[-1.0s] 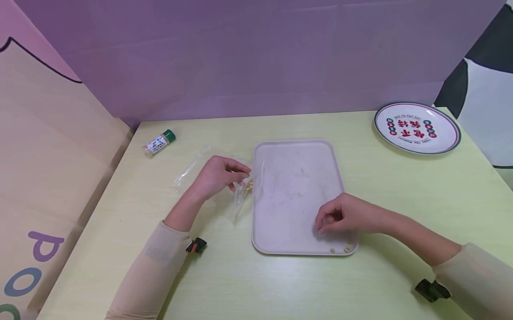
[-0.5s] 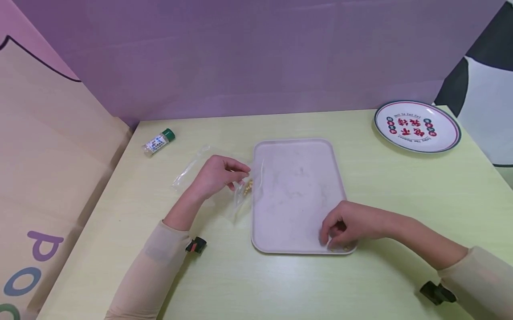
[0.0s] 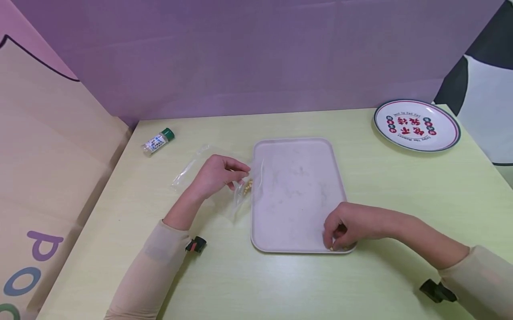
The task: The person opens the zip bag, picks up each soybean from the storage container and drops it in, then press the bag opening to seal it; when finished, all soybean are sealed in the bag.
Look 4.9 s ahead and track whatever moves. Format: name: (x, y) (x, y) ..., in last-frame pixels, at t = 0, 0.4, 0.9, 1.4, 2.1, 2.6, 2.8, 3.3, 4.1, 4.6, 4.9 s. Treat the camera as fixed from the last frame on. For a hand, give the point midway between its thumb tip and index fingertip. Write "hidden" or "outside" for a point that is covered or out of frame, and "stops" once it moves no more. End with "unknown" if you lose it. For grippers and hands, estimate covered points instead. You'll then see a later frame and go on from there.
soybean: (331, 248) (327, 247) (315, 242) (297, 218) (282, 188) (270, 177) (268, 177) (257, 174) hidden hidden hidden
right hand: (339, 247) (336, 246) (328, 241) (310, 218) (293, 189) (280, 178) (278, 177) (268, 175) (278, 179) (301, 195) (319, 208)

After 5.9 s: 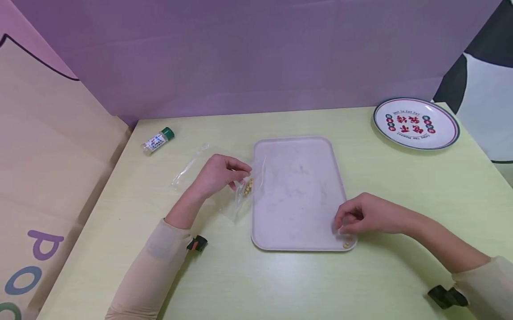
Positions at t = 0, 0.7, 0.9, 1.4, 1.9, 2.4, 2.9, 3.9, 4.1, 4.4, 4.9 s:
soybean: (349, 238) (346, 237) (346, 236) (344, 235) (339, 227) (329, 201) (305, 185) (264, 172) (258, 171) (251, 171) hidden
right hand: (346, 229) (353, 237) (354, 237) (351, 233) (347, 225) (338, 203) (315, 188) (275, 173) (269, 173) (262, 174) (265, 174)

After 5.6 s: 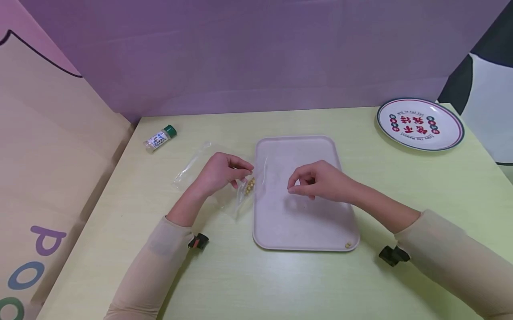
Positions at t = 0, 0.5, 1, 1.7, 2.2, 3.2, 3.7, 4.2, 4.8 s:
soybean: (350, 244) (350, 244) (350, 244) (350, 244) (350, 244) (345, 240) (343, 237) (335, 217) (311, 193)
right hand: (299, 190) (322, 200) (337, 215) (349, 230) (355, 241) (353, 239) (352, 235) (342, 218) (320, 194)

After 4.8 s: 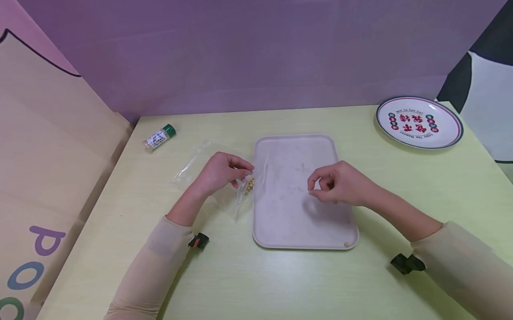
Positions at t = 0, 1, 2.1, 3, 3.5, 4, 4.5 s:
soybean: (310, 192) (272, 172) (261, 170) hidden hidden hidden hidden
right hand: (320, 193) (283, 174) (271, 172) (300, 182) (324, 203) (343, 232) (351, 241)

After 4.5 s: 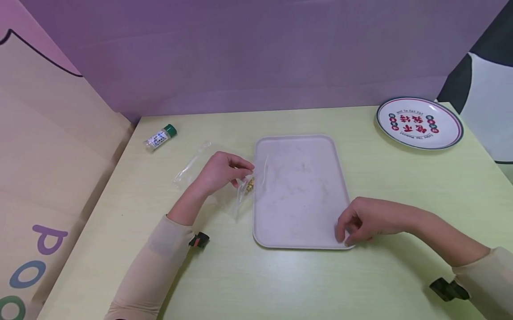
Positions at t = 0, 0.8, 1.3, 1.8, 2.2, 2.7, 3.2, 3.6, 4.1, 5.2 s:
soybean: (345, 244) (343, 244) (337, 243) (334, 241) (334, 236) (319, 205) (298, 186) (278, 185) (259, 182) hidden
right hand: (351, 241) (351, 243) (345, 240) (344, 239) (343, 234) (327, 206) (308, 188) (288, 186) (270, 184) (281, 150)

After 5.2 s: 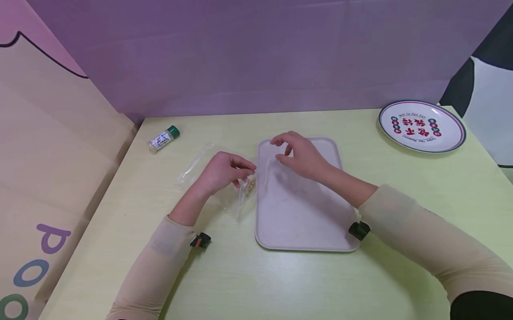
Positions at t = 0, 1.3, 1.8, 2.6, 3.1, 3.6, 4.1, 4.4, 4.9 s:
clear plastic zip bag: (232, 180) (261, 162) (264, 163) (269, 163) (273, 163) (274, 165) (274, 165) (276, 165) (279, 165)
left hand: (264, 171) (258, 157) (255, 166) (272, 155) (292, 159) (290, 164) stops
right hand: (284, 151) (297, 146) (298, 151) (298, 158) (298, 159) (296, 161) stops

